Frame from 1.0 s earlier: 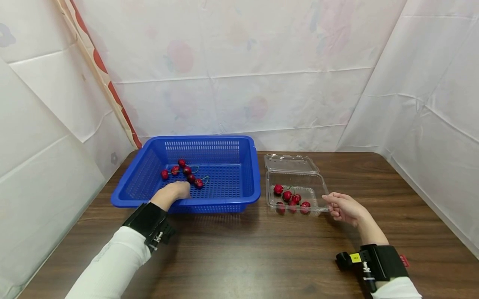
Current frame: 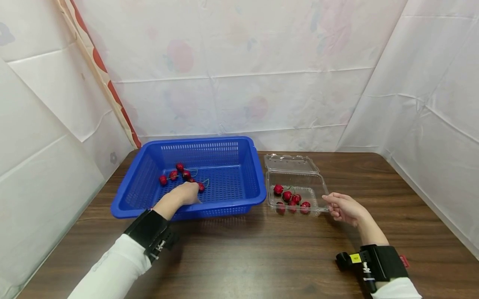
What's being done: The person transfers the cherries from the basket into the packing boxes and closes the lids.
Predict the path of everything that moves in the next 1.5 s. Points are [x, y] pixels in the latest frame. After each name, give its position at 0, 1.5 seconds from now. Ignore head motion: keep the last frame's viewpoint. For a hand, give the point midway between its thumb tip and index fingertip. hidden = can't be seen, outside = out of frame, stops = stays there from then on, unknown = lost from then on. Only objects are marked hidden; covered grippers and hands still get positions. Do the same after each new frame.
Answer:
left hand: [193, 203] [230, 179]

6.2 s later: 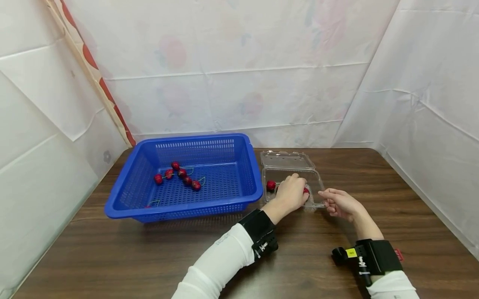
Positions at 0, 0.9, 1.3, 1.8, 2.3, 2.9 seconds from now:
left hand: [300, 190] [286, 178] [266, 175] [230, 172] [198, 174] [167, 185]

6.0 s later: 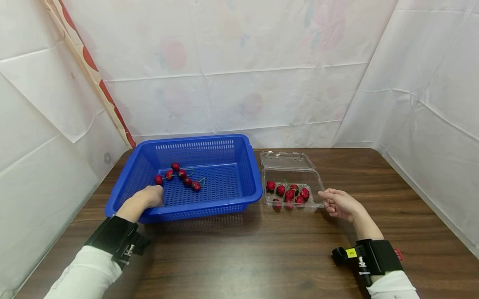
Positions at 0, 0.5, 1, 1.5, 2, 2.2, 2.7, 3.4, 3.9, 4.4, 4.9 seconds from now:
dark red cherry bunch with green stem: hidden hidden [174, 191] [186, 190] [204, 187] [211, 185] [230, 182] [256, 182] [274, 187] [288, 194] [289, 194]

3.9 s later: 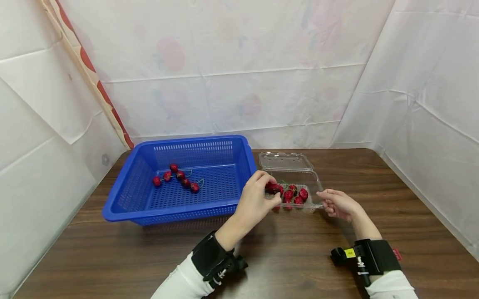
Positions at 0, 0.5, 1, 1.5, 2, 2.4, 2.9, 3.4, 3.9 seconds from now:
dark red cherry bunch with green stem: [273, 188] [287, 194] [288, 195] [287, 195] hidden hidden hidden hidden [285, 198]
left hand: [271, 190] [284, 198] [283, 198] [280, 200] [280, 201] [283, 202] [285, 196] [285, 194] unknown

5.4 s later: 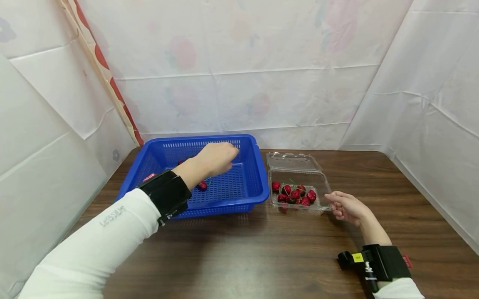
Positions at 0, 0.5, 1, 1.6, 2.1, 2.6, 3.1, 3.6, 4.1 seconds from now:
left hand: [227, 161] [207, 167] [198, 172] [194, 182] [195, 187] [192, 186] [191, 186] [193, 182] unknown

